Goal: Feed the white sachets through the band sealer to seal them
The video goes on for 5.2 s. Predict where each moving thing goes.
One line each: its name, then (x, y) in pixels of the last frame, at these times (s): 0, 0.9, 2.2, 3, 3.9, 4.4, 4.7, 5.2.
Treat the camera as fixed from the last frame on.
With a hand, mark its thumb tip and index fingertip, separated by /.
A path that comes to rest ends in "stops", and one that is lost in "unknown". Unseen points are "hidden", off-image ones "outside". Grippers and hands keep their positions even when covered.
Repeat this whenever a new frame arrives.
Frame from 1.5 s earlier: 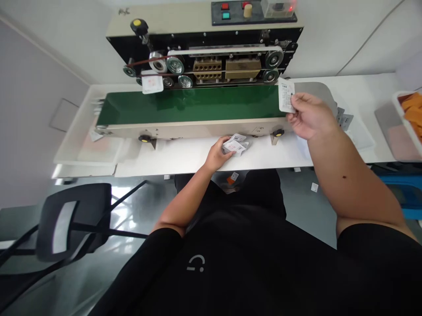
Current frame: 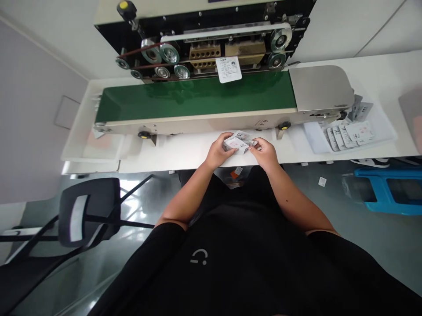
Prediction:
white printed sachet: hidden (256, 142) (294, 61) (240, 67) stops
white printed sachet: hidden hidden hidden hidden (251, 142) (277, 133) (273, 127) (274, 123)
right hand: (249, 147)/(250, 144) (258, 141)/(260, 142) (293, 65)/(292, 65) (254, 149)/(257, 141) (255, 142)/(256, 146) (285, 132)/(278, 132) (267, 139)/(268, 133) (272, 132)/(280, 122)

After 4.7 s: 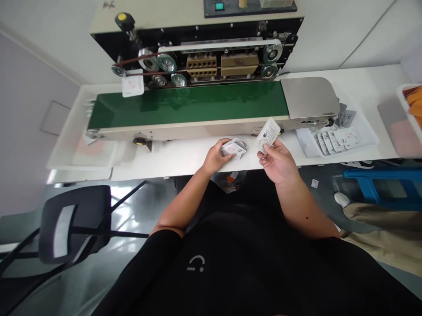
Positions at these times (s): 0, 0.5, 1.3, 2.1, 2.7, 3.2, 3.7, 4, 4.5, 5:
white printed sachet: (268, 134) (269, 131) (290, 107) (272, 72) (235, 76) stops
white printed sachet: hidden hidden hidden hidden hidden hidden hidden (248, 147) (271, 147) (302, 94)
right hand: (262, 146)/(263, 140) (267, 140)/(274, 130) (297, 108)/(308, 109) (280, 81)/(279, 77) (243, 152)/(246, 146) (241, 152)/(242, 153) (249, 146)/(249, 148) (246, 149)/(250, 148) (272, 142)/(266, 145) (295, 101)/(297, 104)

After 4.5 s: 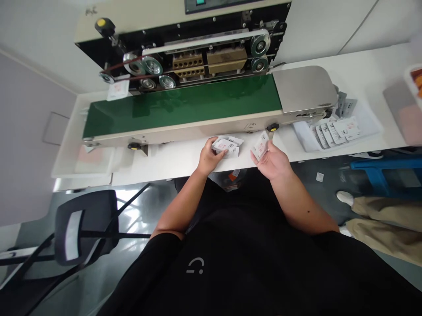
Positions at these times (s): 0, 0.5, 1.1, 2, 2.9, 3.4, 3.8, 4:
first bunch of white sachets: (228, 145) (228, 145) (228, 146) (218, 141) (221, 142) (220, 143) (225, 144) (222, 143)
white printed sachet: (260, 146) (278, 89) (202, 94) (105, 99) stops
white printed sachet: hidden hidden hidden (231, 149) (280, 73) (210, 78) stops
left hand: (227, 151)/(219, 139) (226, 152)/(219, 140) (226, 153)/(220, 140) (220, 149)/(210, 137) (222, 149)/(213, 139) stops
right hand: (267, 139)/(261, 142) (286, 94)/(289, 98) unknown

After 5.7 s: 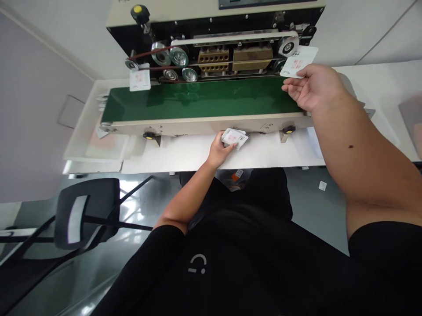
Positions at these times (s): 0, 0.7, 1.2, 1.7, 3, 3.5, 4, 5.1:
white printed sachet: (299, 62) (283, 66) (252, 71) (252, 71) (252, 71) (252, 71) hidden hidden
white printed sachet: hidden hidden hidden (245, 145) (309, 78) (281, 68) (250, 70) (250, 70)
white printed sachet: hidden hidden hidden hidden hidden hidden (238, 140) (313, 100)
left hand: (237, 145)/(229, 134) (237, 145)/(229, 134) (237, 145)/(230, 134) (237, 146)/(237, 140) (235, 143)/(234, 142) (235, 144)/(234, 142) (235, 144)/(233, 141) (242, 150)/(242, 143)
right hand: (297, 76)/(293, 78) (290, 72)/(285, 81) (254, 140)/(256, 140) (247, 149)/(247, 153) (314, 91)/(308, 88) (288, 73)/(288, 73) (251, 149)/(251, 140) (312, 117)/(319, 118)

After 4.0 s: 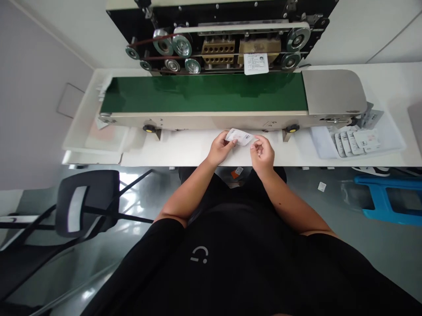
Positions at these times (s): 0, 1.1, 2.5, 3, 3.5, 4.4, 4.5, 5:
white printed sachet: (239, 137) (320, 97) (109, 72) (109, 72) (109, 72) (109, 72) (109, 72) hidden
second bunch of white sachets: (357, 142) (357, 142) (347, 140) (353, 136) (348, 136) (416, 130) (415, 135) (247, 144)
left hand: (236, 141)/(235, 137) (243, 148)/(243, 140) (240, 144)/(240, 143) (238, 142)/(238, 141) (237, 143)/(238, 143) (239, 146)/(240, 145) (240, 147)/(240, 145) (243, 148)/(244, 136)
right hand: (252, 147)/(253, 138) (318, 116)/(324, 117) (335, 138)/(354, 130) (353, 141)/(358, 129) (338, 140)/(346, 128) (407, 132)/outside (392, 136)/(420, 123) (245, 149)/(243, 134)

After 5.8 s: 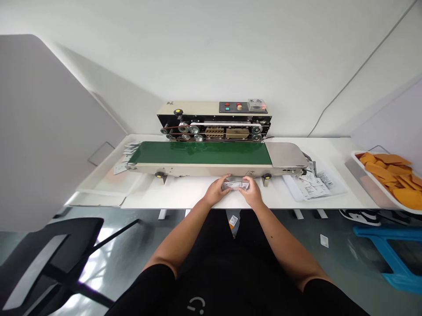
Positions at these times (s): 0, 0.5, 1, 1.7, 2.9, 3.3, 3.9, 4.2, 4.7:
white printed sachet: hidden hidden hidden hidden (263, 150) (269, 139) (245, 138) stops
white printed sachet: hidden hidden hidden hidden hidden hidden hidden (239, 185) (268, 144)
left hand: (231, 190)/(230, 175) (232, 192)/(231, 181) (233, 192)/(232, 180) (233, 192)/(234, 184) (231, 188)/(231, 183) stops
right hand: (237, 188)/(243, 179) (238, 188)/(241, 184) (238, 188)/(241, 186) (241, 186)/(242, 188) (266, 158)/(265, 162) (274, 144)/(273, 145) (253, 166)/(253, 167) (239, 187)/(240, 186) (270, 147)/(273, 148)

